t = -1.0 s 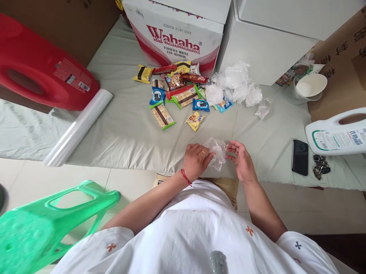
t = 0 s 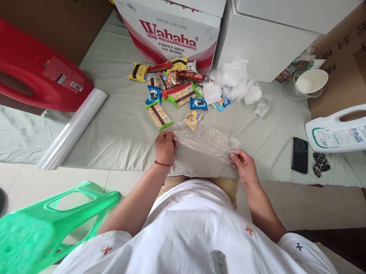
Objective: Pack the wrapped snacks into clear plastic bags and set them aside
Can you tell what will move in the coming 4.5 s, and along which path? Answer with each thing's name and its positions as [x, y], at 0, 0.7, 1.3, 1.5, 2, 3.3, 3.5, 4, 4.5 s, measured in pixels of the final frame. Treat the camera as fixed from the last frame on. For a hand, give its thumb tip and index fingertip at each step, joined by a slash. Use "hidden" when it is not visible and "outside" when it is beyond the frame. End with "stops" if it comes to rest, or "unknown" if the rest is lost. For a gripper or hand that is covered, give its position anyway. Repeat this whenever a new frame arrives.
clear plastic film sheet: [206, 142] [223, 138] [232, 135] [233, 136] [229, 144] [209, 152] [207, 153] [195, 154] [201, 150]
left hand: [171, 128]/[171, 136] [214, 153]/[217, 154] [226, 150]/[222, 154] [228, 154]/[225, 157] [209, 148]/[209, 152] [188, 135]/[188, 145] [195, 137]/[194, 148] [170, 147]/[162, 140] [184, 130]/[184, 141]
right hand: [231, 154]/[232, 155] [232, 163]/[230, 162] [228, 165]/[225, 160] [239, 158]/[232, 157] [236, 158]/[233, 162] [227, 159]/[225, 154] [211, 153]/[214, 151] [212, 142]/[213, 145] [217, 140]/[220, 144]

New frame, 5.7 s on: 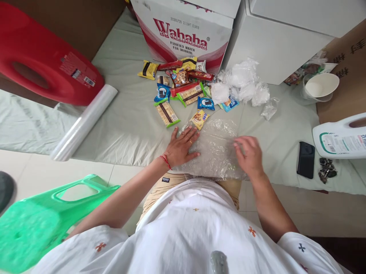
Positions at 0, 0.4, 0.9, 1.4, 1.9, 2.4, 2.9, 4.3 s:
clear plastic film sheet: [214, 148] [214, 150] [210, 150] [207, 148] [208, 153] stops
small yellow cookie packet: [200, 119] [200, 119] [203, 116] [228, 98] [205, 148] [206, 147] [206, 147] hidden
blue cookie packet: [206, 104] [206, 104] [208, 99] [212, 109] stops
left hand: [198, 152]/[199, 133] [194, 147]/[191, 129] [193, 151]/[190, 129] stops
right hand: [234, 147]/[229, 143] [208, 153]/[200, 150] [208, 119]/[199, 112] [221, 112]/[223, 97] [202, 138]/[199, 128] [237, 98]/[234, 91] [226, 98]/[232, 93] [216, 149]/[202, 137]

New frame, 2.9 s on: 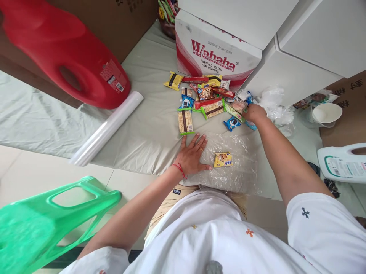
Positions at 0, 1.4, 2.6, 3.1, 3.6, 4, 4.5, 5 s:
clear plastic film sheet: [228, 164] [225, 164] [224, 165] [226, 168] [225, 172] [223, 170] [231, 169] [231, 169]
left hand: [211, 165]/[208, 140] [209, 164]/[207, 140] [206, 152]/[201, 136] [213, 148]/[210, 132] [203, 157]/[205, 162] [187, 166]/[191, 172] [223, 167]/[226, 164] [220, 166]/[224, 163]
right hand: [243, 114]/[248, 109] [235, 163]/[223, 150] [225, 141]/[223, 131] [225, 147]/[223, 144] [238, 161]/[228, 160] [238, 164]/[227, 165] [240, 179]/[234, 173] [240, 185]/[235, 185]

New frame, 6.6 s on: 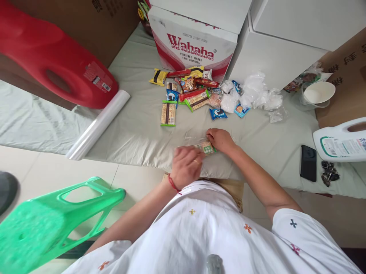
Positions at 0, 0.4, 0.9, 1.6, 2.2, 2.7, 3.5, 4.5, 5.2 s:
clear plastic film sheet: [207, 148] [215, 145] [216, 144] [218, 144] [219, 143] [215, 144] [208, 146] [206, 148] [209, 146]
small green snack packet: [208, 148] [208, 150] [208, 149] [208, 149] [209, 148] [209, 147] [201, 152] [201, 154] [203, 151]
left hand: [198, 157]/[202, 151] [209, 151]/[209, 140] [209, 152]/[209, 140] [208, 152]/[208, 140] [209, 152]/[209, 139] [209, 152]/[209, 139] [185, 149]/[182, 151] [180, 155]/[178, 157] [199, 146]/[195, 150]
right hand: [208, 136]/[207, 138] [227, 125]/[225, 128] [236, 132]/[233, 130] [243, 133]/[242, 132] [241, 142]/[243, 131] [235, 140]/[230, 136] [201, 150]/[193, 149] [201, 153]/[192, 151] [204, 153]/[199, 147]

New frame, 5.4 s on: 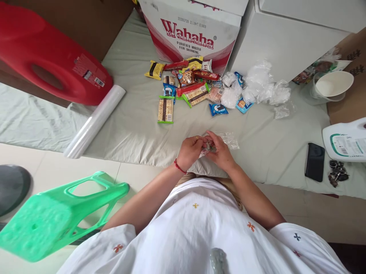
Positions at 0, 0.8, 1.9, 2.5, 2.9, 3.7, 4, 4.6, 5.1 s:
clear plastic film sheet: [214, 143] [213, 140] [205, 161] [206, 153] [206, 145] [212, 152] [207, 145] [214, 151] [274, 138]
small yellow cookie packet: hidden hidden hidden hidden [206, 145] [212, 152] [207, 144] [214, 151] [274, 136]
left hand: [203, 141]/[208, 143] [208, 147]/[203, 135] [207, 148]/[215, 144] [206, 151]/[212, 139] [211, 148]/[211, 134] [208, 139]/[210, 144] [200, 135]/[200, 136] [216, 140]/[217, 136] [180, 142]/[183, 139]
right hand: [203, 150]/[204, 133] [222, 135]/[225, 134] [205, 158]/[198, 156] [212, 155]/[206, 141] [212, 143]/[207, 136] [214, 141]/[213, 144] [213, 144]/[212, 137] [215, 148]/[213, 143] [276, 136]/[280, 134]

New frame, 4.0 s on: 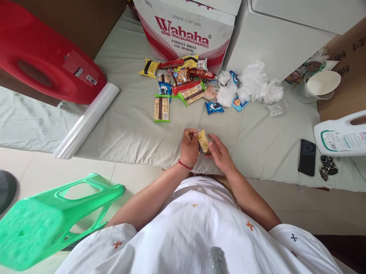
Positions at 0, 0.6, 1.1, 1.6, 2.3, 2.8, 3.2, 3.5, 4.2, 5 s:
clear plastic film sheet: [203, 142] [210, 147] [268, 134] [335, 62] stops
small yellow cookie packet: [203, 141] [210, 147] [268, 132] [335, 50] hidden hidden hidden hidden hidden hidden
folded clear plastic bag: hidden hidden [254, 76] [254, 76] [254, 77] [218, 135] [212, 145] [221, 140] [224, 157] [213, 145]
left hand: [196, 133]/[196, 134] [212, 137]/[213, 134] [176, 140]/[179, 138] [165, 145]/[171, 146] [166, 150]/[172, 153] [216, 142]/[213, 144] [216, 147]/[209, 149] [207, 149]/[202, 150] [216, 152]/[211, 159] [197, 147]/[192, 151]
right hand: [209, 142]/[208, 135] [211, 146]/[209, 141] [269, 133]/[273, 131] unknown

